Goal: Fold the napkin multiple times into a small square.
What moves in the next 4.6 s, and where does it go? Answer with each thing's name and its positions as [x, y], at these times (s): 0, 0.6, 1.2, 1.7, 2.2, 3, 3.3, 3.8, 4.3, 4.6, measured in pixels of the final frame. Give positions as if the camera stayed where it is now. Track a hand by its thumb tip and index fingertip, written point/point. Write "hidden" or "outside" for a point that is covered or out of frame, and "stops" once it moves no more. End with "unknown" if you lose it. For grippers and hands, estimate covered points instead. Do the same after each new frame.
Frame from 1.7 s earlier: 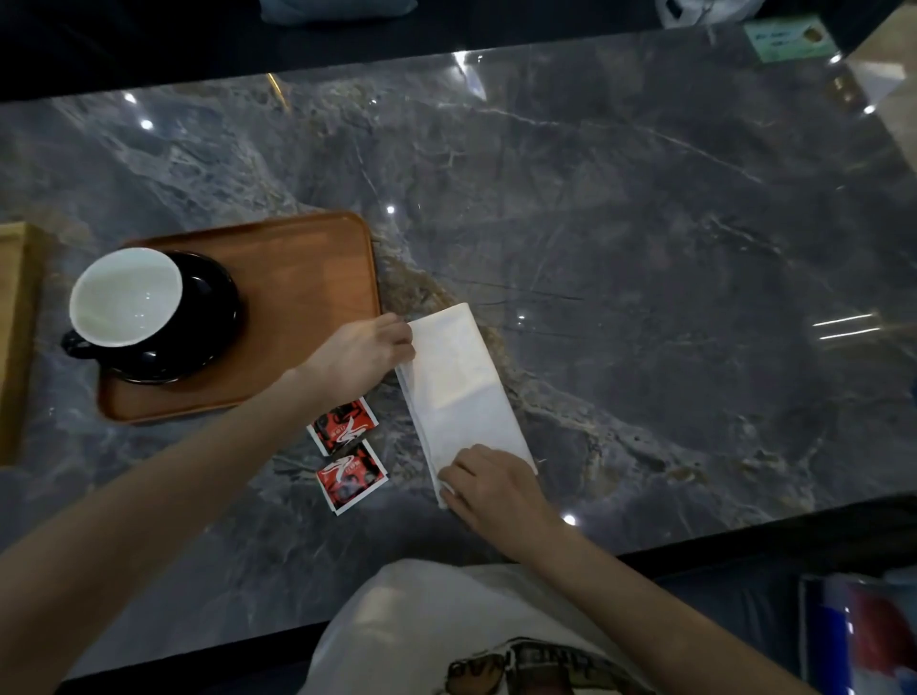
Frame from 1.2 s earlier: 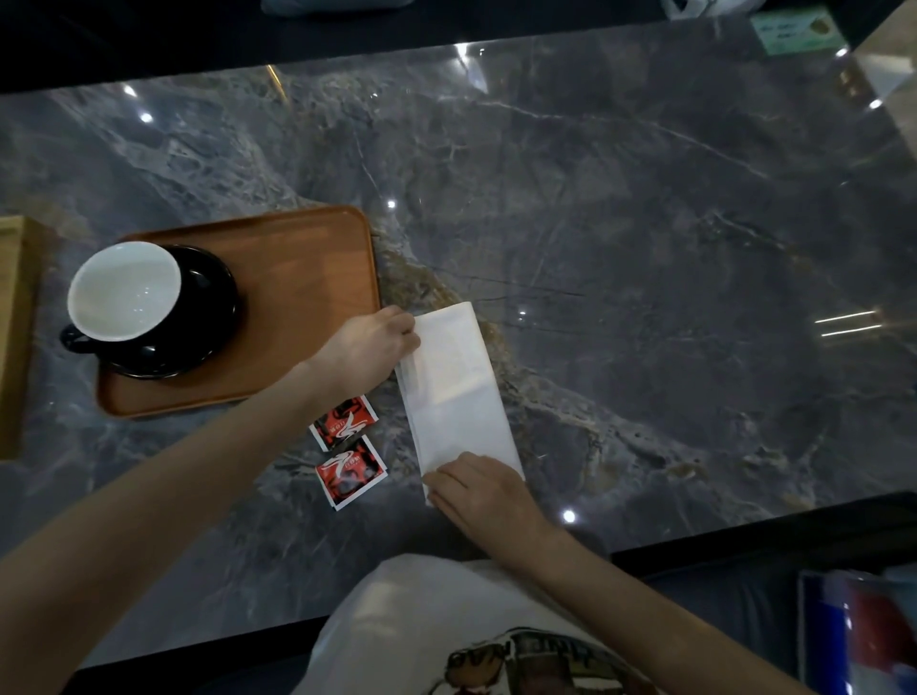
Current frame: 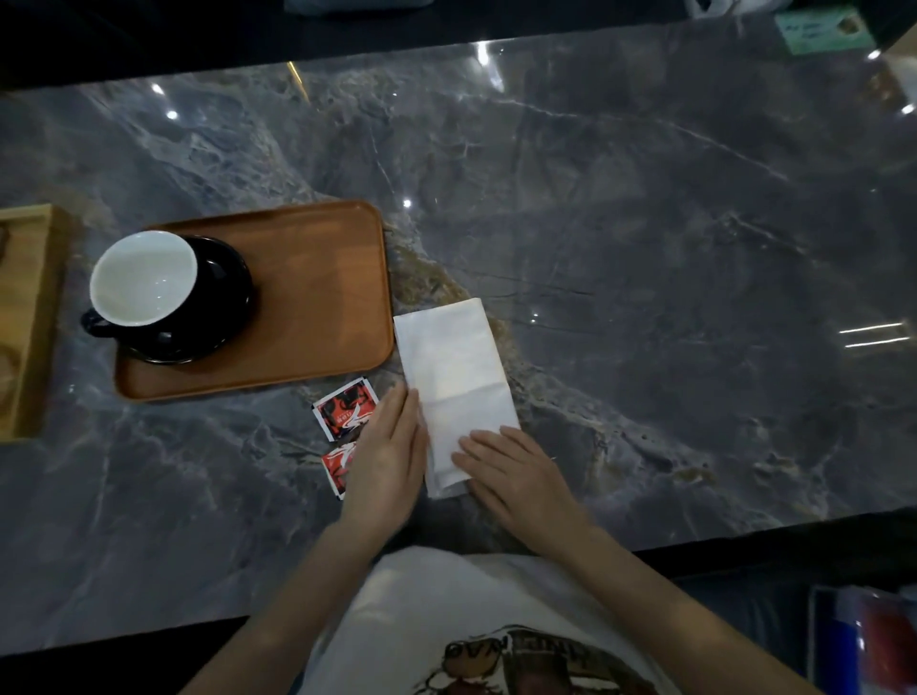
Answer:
left hand: [426, 419]/[414, 396] [421, 455]/[417, 422] [515, 388]/[502, 354] [506, 407]/[496, 378] [514, 491]/[516, 441] [468, 449]/[457, 406] [443, 426]/[428, 390] [445, 431]/[426, 395] [446, 433]/[429, 400] [419, 397]/[398, 363]
right hand: [469, 471]/[456, 453] [464, 469]/[448, 455] [475, 502]/[454, 484] [480, 350]/[470, 316] [455, 317]/[460, 274] [473, 380]/[476, 335] [505, 389]/[515, 363] [483, 391]/[483, 377] [477, 386]/[481, 391] [478, 377]/[479, 380]

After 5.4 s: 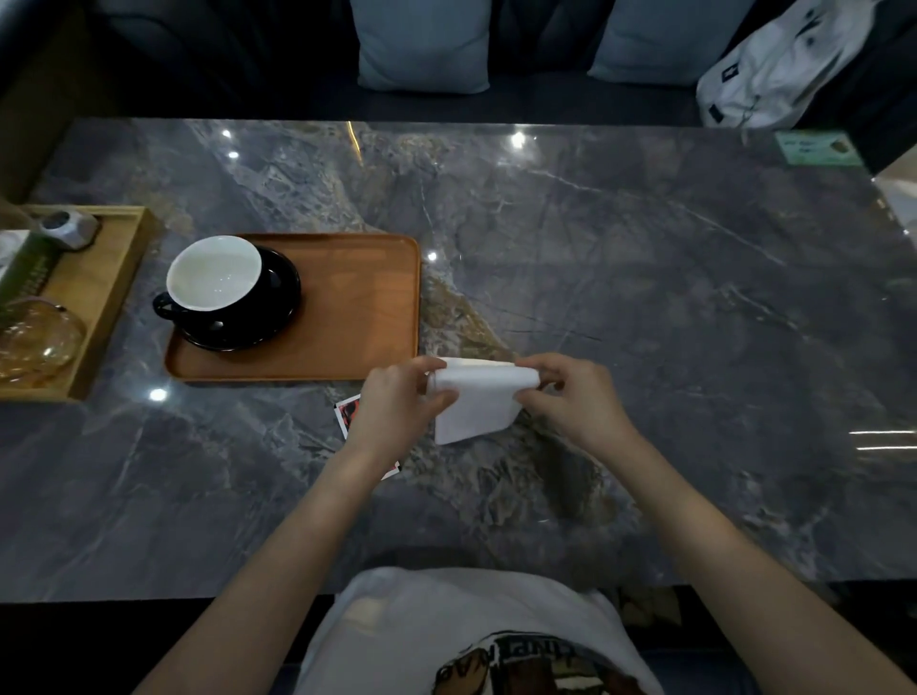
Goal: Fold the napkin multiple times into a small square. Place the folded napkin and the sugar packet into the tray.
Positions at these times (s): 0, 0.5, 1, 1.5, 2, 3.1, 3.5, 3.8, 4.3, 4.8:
white paper napkin: [480, 396] [492, 406] [494, 421] [488, 421] [488, 421] [435, 388] [373, 312] [365, 280] [375, 271] [372, 271]
left hand: [454, 383]/[443, 352] [458, 380]/[462, 382] [474, 415]/[456, 380] [483, 438]/[464, 398] [466, 466]/[459, 436] [414, 372]/[405, 365] [343, 309]/[336, 306] [330, 271]/[332, 278] [340, 260]/[335, 262] [356, 282]/[344, 281]
right hand: [522, 392]/[513, 362] [525, 373]/[526, 370] [523, 389]/[529, 373] [499, 427]/[506, 382] [504, 443]/[502, 414] [460, 358]/[454, 342] [393, 280]/[397, 285] [393, 250]/[404, 255] [405, 247]/[423, 252] [382, 275]/[390, 268]

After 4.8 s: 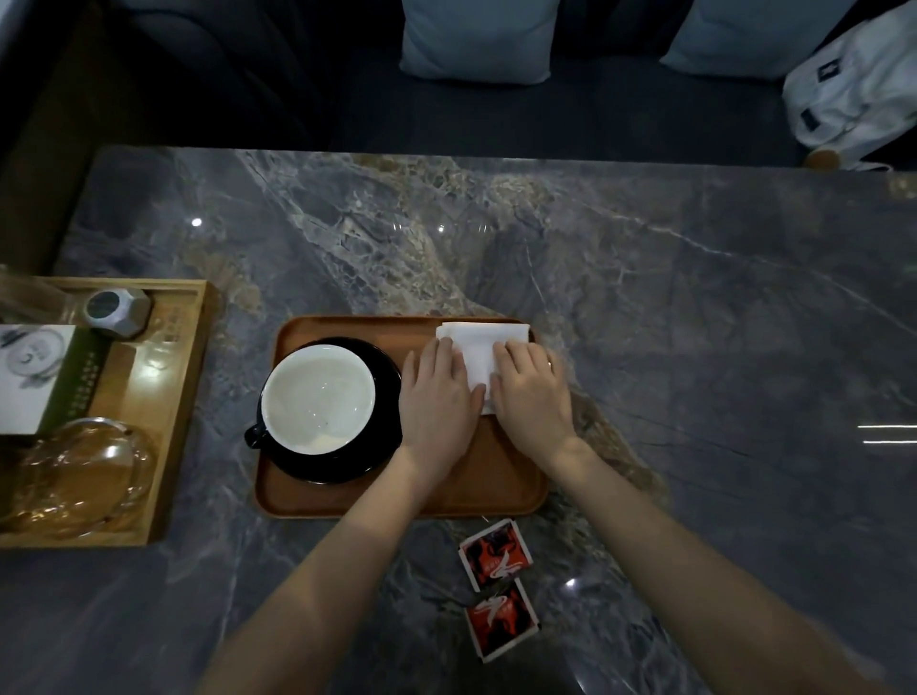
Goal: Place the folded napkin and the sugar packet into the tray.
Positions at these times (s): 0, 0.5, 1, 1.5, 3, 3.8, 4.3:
red and black sugar packet: [496, 555] [496, 555] [496, 555] [498, 556] [504, 484] hidden hidden
red and black sugar packet: [502, 619] [502, 619] [502, 619] [502, 619] [512, 611] [505, 475] [503, 477]
left hand: [473, 390]/[450, 376] [470, 409]/[461, 403] [484, 574]/[475, 554] [482, 581]/[453, 531] [511, 607]/[514, 575] [496, 464]/[501, 448] [493, 461]/[491, 443]
right hand: [500, 377]/[502, 360] [512, 398]/[504, 383] [526, 544]/[522, 535] [499, 565]/[525, 536] [522, 468]/[534, 466] [551, 463]/[541, 465] [526, 486]/[540, 471]

